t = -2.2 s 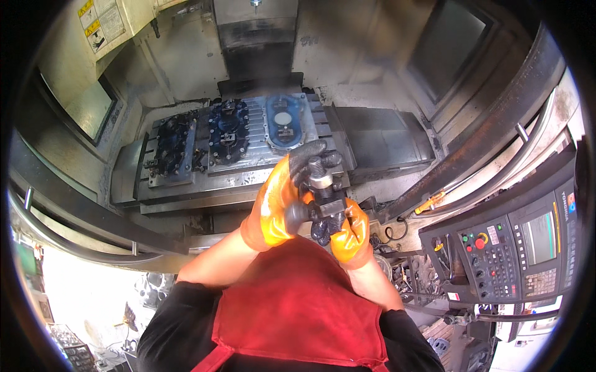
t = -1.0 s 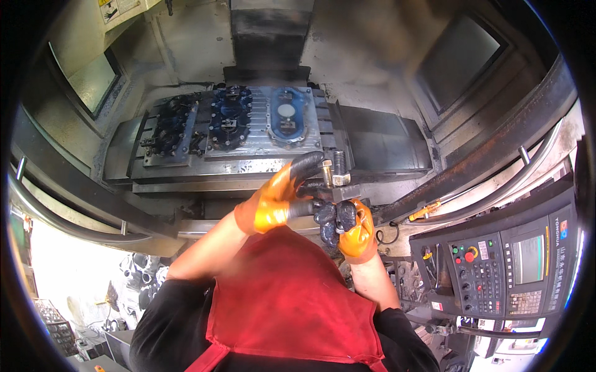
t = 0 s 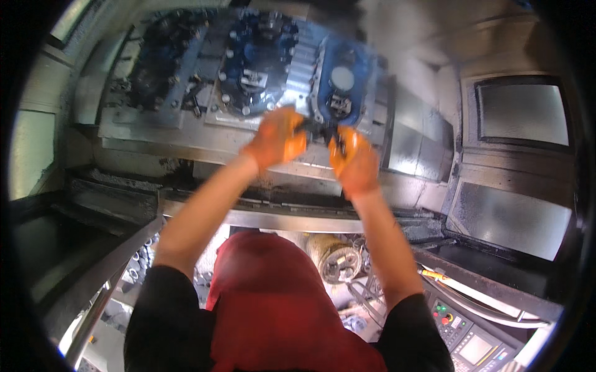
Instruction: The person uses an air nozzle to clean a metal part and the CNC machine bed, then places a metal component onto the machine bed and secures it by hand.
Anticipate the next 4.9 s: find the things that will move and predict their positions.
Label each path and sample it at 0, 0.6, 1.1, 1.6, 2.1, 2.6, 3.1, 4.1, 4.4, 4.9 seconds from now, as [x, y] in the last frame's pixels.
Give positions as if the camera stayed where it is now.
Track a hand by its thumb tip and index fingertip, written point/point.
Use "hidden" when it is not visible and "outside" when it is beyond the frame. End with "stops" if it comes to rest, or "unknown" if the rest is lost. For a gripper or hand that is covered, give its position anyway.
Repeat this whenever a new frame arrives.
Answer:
slotted steel clamp with support bolt: [315, 129] hidden hidden hidden hidden hidden [299, 88] stops
left hand: [306, 139]/[300, 129] [296, 83]/[291, 81] [286, 95]/[288, 82] [285, 95]/[287, 83] [285, 94]/[289, 77] [290, 97]/[290, 80] [290, 99]/[293, 81] stops
right hand: [333, 143]/[340, 130] [317, 88]/[321, 83] [312, 92]/[313, 83] [316, 87]/[315, 79] [315, 91]/[313, 80] [317, 90]/[315, 79] [326, 84]/[327, 74] [330, 99]/[332, 86] [324, 101]/[324, 85] [319, 99]/[319, 83]

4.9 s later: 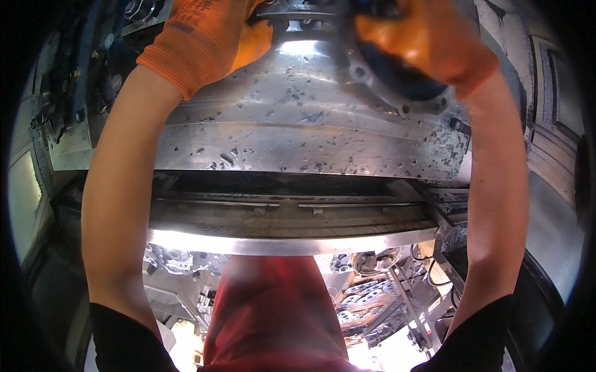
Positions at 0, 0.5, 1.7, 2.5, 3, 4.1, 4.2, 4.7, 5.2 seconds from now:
slotted steel clamp with support bolt: [296, 7] [298, 5] hidden outside outside outside outside outside outside
left hand: [264, 33]/outside [284, 34]/outside unknown
right hand: [361, 20]/outside [351, 10]/outside outside outside outside outside outside outside outside

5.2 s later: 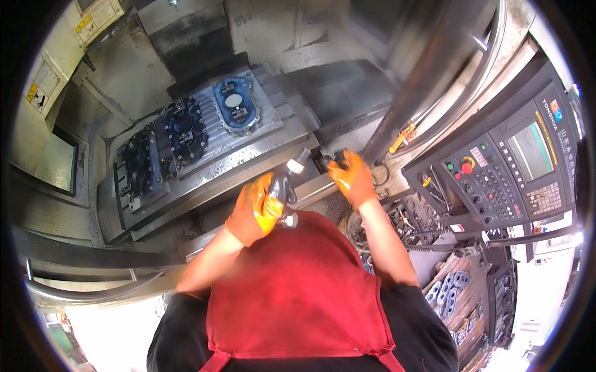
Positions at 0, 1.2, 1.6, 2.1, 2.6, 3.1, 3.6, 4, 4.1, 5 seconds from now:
slotted steel clamp with support bolt: [287, 212] [291, 225] [296, 226] [297, 226] [305, 227] [305, 227] [306, 231] [307, 236] [309, 236] [312, 237]
black threaded stud: [298, 162] [306, 186] [313, 187] [323, 194] [330, 198] [337, 200] [341, 208] [343, 214] [344, 216] [347, 217]
steel hex nut: [295, 166] [316, 179] [324, 180] [339, 187] [347, 191] [354, 195] [360, 207] [363, 213] [364, 215] [365, 219]
left hand: [288, 193]/[285, 193] [294, 207]/[289, 211] [299, 205]/[295, 209] [308, 212]/[303, 214] [316, 217]/[309, 212] [317, 219]/[310, 213] [321, 228]/[310, 221] [320, 227]/[312, 222] [320, 227]/[313, 223] [327, 228]/[317, 225]
right hand: [330, 166]/[336, 151] [328, 196]/[325, 171] [330, 197]/[332, 175] [335, 191]/[330, 174] [349, 198]/[341, 179] [361, 199]/[355, 185] [364, 212]/[353, 193] [363, 220]/[356, 203] [364, 222]/[356, 206] [365, 227]/[361, 202]

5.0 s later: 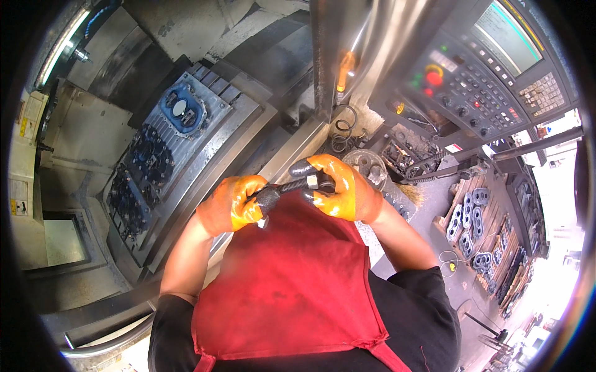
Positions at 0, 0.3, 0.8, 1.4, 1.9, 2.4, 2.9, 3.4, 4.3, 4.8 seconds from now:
slotted steel clamp with support bolt: [261, 220] [262, 220] [240, 208] [232, 218] [255, 200] [210, 187] [184, 153] [179, 139] [165, 141] [173, 139]
black threaded stud: [293, 185] [295, 186] hidden hidden [250, 150] [231, 168] [194, 138] [213, 155] [180, 152] [170, 119]
left hand: [273, 206]/[263, 205] [275, 208]/[262, 204] [225, 177]/[231, 178] [215, 188]/[216, 181] [228, 165]/[243, 165] [197, 187]/[202, 183] [192, 174]/[183, 163] [180, 151]/[174, 145] [175, 164]/[175, 158] [178, 147]/[170, 139]
right hand: [313, 192]/[302, 164] [313, 190]/[305, 169] [401, 153]/[396, 154] [378, 142]/[373, 143] [256, 138]/[249, 144] [233, 184]/[224, 176] [192, 141]/[191, 144] [209, 160]/[212, 165] [185, 143]/[186, 143] [173, 125]/[168, 121]

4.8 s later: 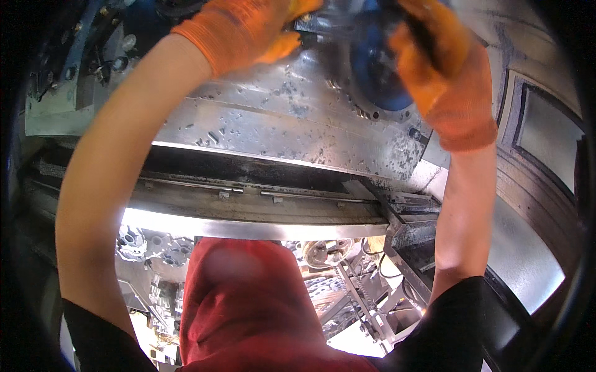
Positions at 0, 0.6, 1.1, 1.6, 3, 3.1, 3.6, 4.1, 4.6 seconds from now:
slotted steel clamp with support bolt: [324, 22] hidden hidden hidden hidden hidden hidden [284, 15] [284, 15]
black threaded stud: [421, 37] hidden hidden hidden [329, 25] [331, 25] [337, 29] [340, 40] [356, 20]
left hand: [296, 46]/[316, 5] [277, 20]/outside [279, 23]/outside [287, 31]/outside [295, 28]/outside [294, 29]/[309, 1] [299, 32]/[311, 2] [253, 148]/[271, 125] [214, 169]/[234, 166]
right hand: [400, 45]/[406, 15] [365, 19]/outside [369, 26]/[351, 0] [359, 33]/[370, 16] [357, 28]/[379, 15] [359, 31]/[379, 16] [373, 23]/[371, 1] [344, 66]/[351, 13] [357, 33]/[369, 9]

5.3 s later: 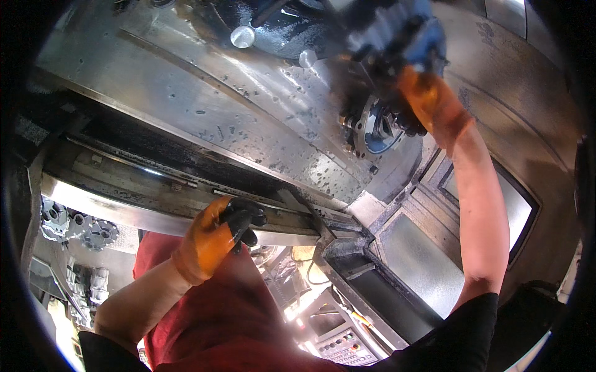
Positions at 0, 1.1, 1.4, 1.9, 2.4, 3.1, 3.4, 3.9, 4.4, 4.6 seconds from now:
black threaded stud: [391, 82] [390, 81] hidden hidden hidden hidden [388, 87] [396, 100] hidden hidden
steel hex nut: hidden hidden hidden hidden hidden hidden hidden [416, 158] [417, 103] [413, 100]
left hand: [245, 214]/[258, 214] [243, 226]/[255, 226] [245, 224]/[257, 224] [252, 224]/[265, 224] [254, 224]/[268, 221] [258, 238]/[269, 217] [273, 217]/[290, 194] [361, 151]/[385, 115] [360, 65]/[369, 54] [362, 56]/[362, 52]
right hand: [396, 83]/[399, 87] [394, 89]/[396, 81] [394, 86]/[403, 83] [390, 83]/[398, 84] [390, 90]/[390, 82] [382, 86]/[391, 89] [385, 102]/[394, 93] [397, 146]/[414, 113] [404, 107]/[402, 75] [406, 104]/[403, 75]

